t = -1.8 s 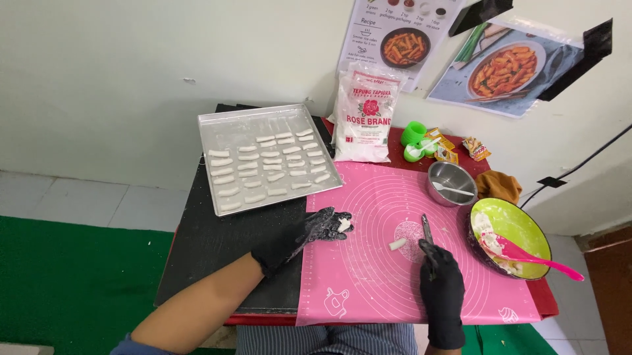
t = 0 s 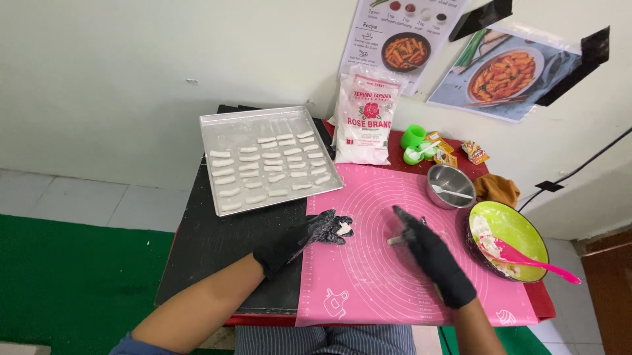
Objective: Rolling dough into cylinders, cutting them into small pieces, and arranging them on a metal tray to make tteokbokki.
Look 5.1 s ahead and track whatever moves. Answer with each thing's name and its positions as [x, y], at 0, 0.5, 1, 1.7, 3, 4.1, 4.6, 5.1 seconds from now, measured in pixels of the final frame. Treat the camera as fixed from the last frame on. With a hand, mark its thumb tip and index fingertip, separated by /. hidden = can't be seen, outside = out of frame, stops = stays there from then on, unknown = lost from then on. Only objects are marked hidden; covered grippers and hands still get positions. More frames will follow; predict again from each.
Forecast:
small white dough cylinder: [396, 240] [405, 256] [403, 257] [387, 192] [254, 142] stops
left hand: [342, 213]/[355, 219] [339, 242]/[353, 232] [332, 213]/[349, 219] [344, 215]/[354, 225] [352, 253]/[361, 253] [351, 252]/[360, 254] [349, 254]/[360, 253] [340, 197]/[360, 219]
right hand: [398, 232]/[393, 208] [423, 281]/[420, 253] [401, 261]/[395, 247] [396, 193]/[387, 188] [258, 138]/[250, 137] [266, 146]/[246, 141] [268, 144]/[244, 132] [327, 157]/[319, 142]

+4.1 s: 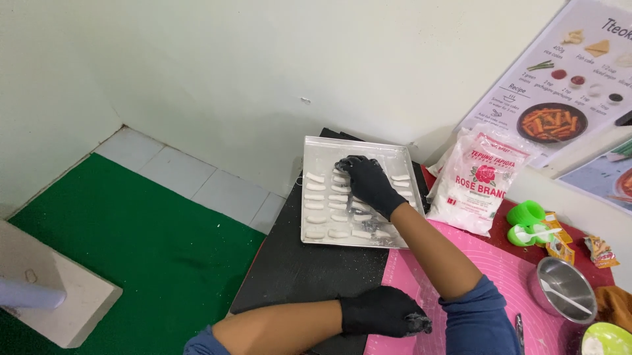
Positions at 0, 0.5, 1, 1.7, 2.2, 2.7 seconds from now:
small lump of dough scraps: hidden hidden [419, 286] [437, 296] [439, 292] [443, 296]
left hand: [422, 327]/[430, 331] [421, 329]/[430, 330] [414, 250]/[430, 280] [407, 253]/[434, 287] [408, 256]/[429, 284] [420, 277]/[439, 290]
right hand: [354, 177]/[336, 168] [357, 177]/[338, 159] [423, 214]/[419, 197] [439, 312]/[449, 288] [441, 298]/[449, 290] [445, 299]/[444, 284]

